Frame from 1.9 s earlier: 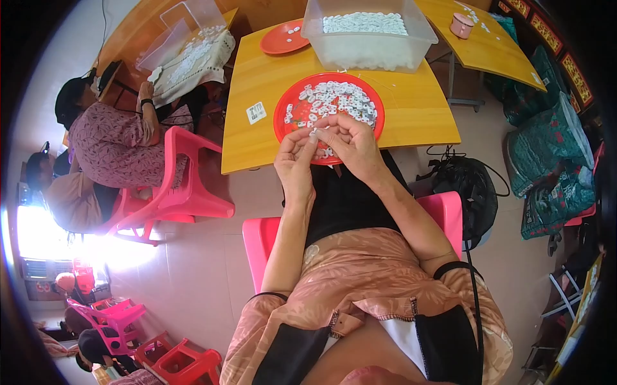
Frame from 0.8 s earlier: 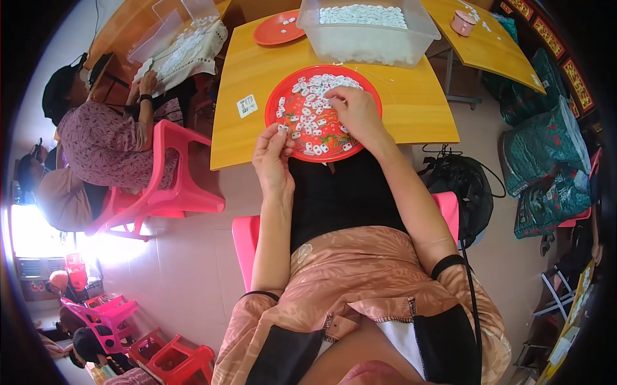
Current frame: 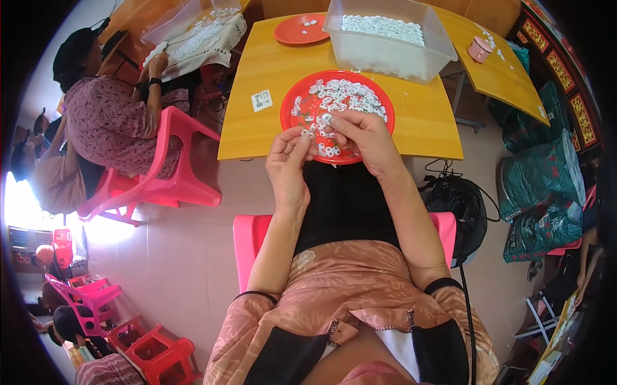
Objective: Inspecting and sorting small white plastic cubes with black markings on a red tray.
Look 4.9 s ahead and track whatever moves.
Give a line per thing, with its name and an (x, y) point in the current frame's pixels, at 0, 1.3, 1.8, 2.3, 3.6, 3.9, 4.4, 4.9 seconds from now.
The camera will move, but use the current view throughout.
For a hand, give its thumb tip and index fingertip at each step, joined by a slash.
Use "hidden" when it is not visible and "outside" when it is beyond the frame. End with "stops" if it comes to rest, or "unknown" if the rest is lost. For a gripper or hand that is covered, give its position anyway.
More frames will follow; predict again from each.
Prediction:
small white plastic piece: (307, 134) (324, 140) (323, 153) (320, 150) (326, 154) (326, 154) (336, 194) hidden
small white plastic piece with black markings: (327, 118) (330, 130) (329, 148) (322, 146) (326, 151) (326, 152) (336, 194) hidden
left hand: (307, 145)/(303, 137) (324, 153)/(317, 143) (326, 162)/(320, 139) (324, 164)/(330, 147) (312, 159)/(332, 145) (310, 160)/(330, 145) (299, 154)/(317, 141) (195, 368)/(208, 372)
right hand: (336, 128)/(329, 131) (344, 140)/(334, 143) (340, 159)/(333, 157) (335, 157)/(328, 169) (328, 170)/(334, 156) (324, 171)/(329, 150) (342, 194)/(346, 199) (331, 145)/(332, 162)

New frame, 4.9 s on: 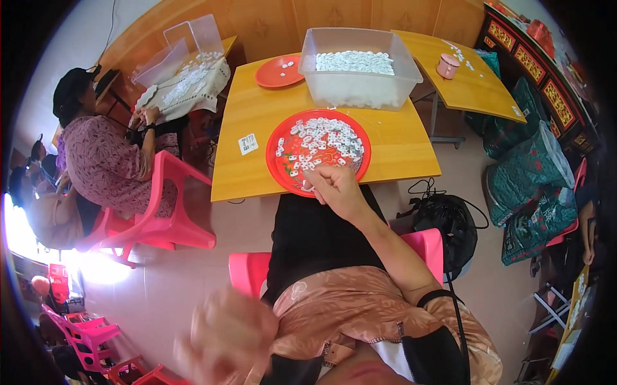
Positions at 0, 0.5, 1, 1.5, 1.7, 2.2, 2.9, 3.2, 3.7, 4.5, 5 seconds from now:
right hand: (309, 183)/(312, 198) (301, 256)/(308, 258) (309, 222)/(308, 227) (313, 228)/(307, 229) (314, 216)/(311, 216) (319, 203)/(321, 194) (333, 227)/(329, 224) stops

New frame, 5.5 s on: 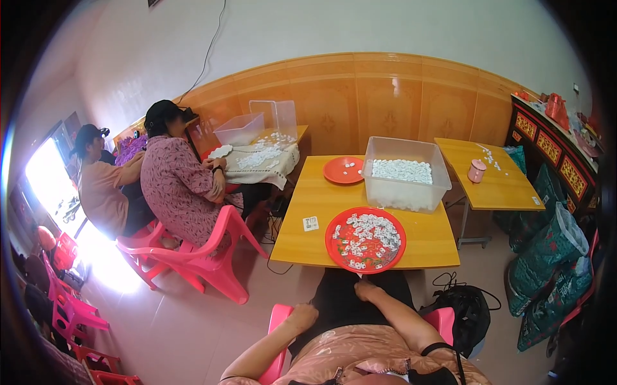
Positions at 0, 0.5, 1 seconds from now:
left hand: (318, 323)/(313, 324) (319, 325)/(315, 324) (418, 329)/(430, 317)

